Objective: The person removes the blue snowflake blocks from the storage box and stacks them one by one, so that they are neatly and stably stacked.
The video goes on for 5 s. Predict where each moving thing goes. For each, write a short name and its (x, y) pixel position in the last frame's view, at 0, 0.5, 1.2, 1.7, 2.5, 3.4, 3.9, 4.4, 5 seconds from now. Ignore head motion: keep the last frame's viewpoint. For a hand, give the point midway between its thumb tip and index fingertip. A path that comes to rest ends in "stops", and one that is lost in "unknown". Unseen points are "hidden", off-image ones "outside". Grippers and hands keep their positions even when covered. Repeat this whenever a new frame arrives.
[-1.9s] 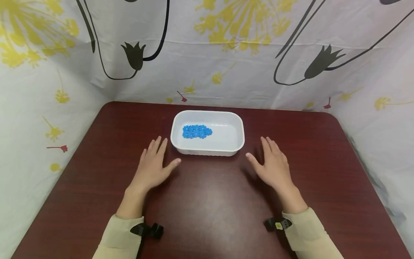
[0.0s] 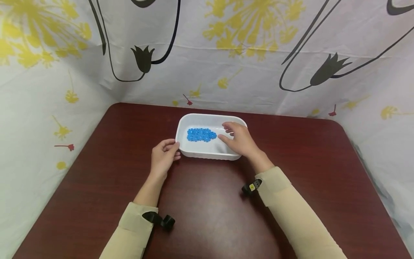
blue snowflake block: (212, 135) (212, 135) (212, 135) (213, 135) (214, 134) (214, 134) (212, 134) (215, 132) (222, 130)
right hand: (224, 131) (219, 129) (216, 132) (217, 134) (217, 136) (216, 136) (215, 135) (218, 134) (224, 133)

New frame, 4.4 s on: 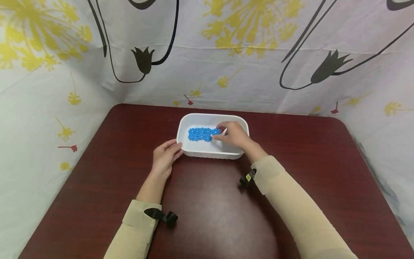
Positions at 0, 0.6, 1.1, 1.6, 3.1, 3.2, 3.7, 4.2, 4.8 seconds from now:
blue snowflake block: (215, 132) (222, 130) (232, 129) (242, 127) (258, 135) (258, 136) (258, 140) stops
right hand: (218, 134) (224, 132) (234, 130) (243, 129) (261, 136) (261, 137) (261, 140) (261, 136) (258, 124)

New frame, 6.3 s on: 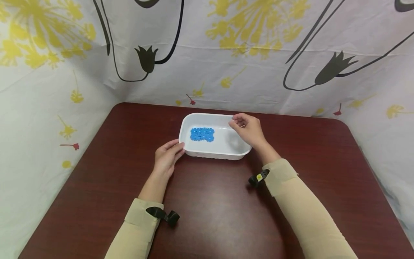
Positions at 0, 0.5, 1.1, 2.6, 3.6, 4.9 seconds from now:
blue snowflake block: (210, 138) (210, 138) (210, 138) (211, 137) (216, 138) (220, 127)
right hand: (235, 121) (228, 122) (218, 127) (215, 138) (218, 139) (221, 128)

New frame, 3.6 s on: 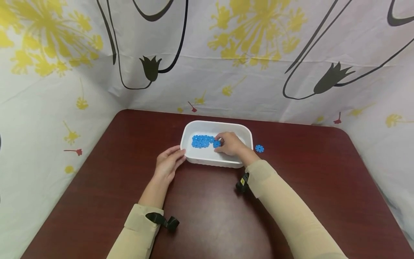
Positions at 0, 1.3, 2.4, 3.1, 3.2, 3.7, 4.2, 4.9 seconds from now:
blue snowflake block: (217, 144) (221, 133) (240, 128) (252, 129) (254, 130) (258, 133) (261, 138) (261, 144)
right hand: (218, 145) (222, 134) (241, 129) (254, 130) (254, 130) (259, 134) (262, 138) (263, 145)

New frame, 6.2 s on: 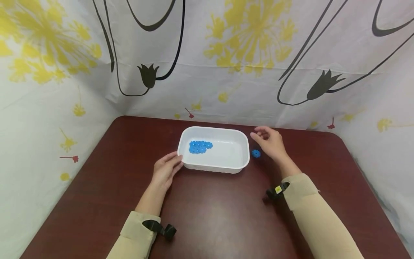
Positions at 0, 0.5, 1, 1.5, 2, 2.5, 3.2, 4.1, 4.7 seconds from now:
right hand: (256, 133) (224, 133) (217, 136) (213, 139) (212, 144) stops

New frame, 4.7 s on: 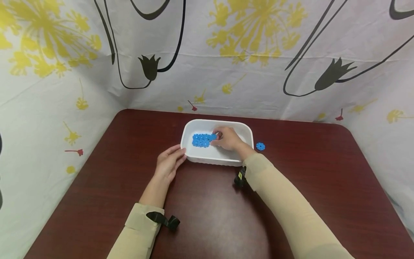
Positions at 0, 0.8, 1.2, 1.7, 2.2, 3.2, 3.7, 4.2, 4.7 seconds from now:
blue snowflake block: (213, 137) (218, 134) (220, 133) (224, 132) (231, 129) (248, 127) (256, 130) (262, 138) (261, 144)
right hand: (215, 138) (220, 135) (223, 135) (227, 133) (233, 130) (250, 128) (259, 131) (265, 139) (265, 145)

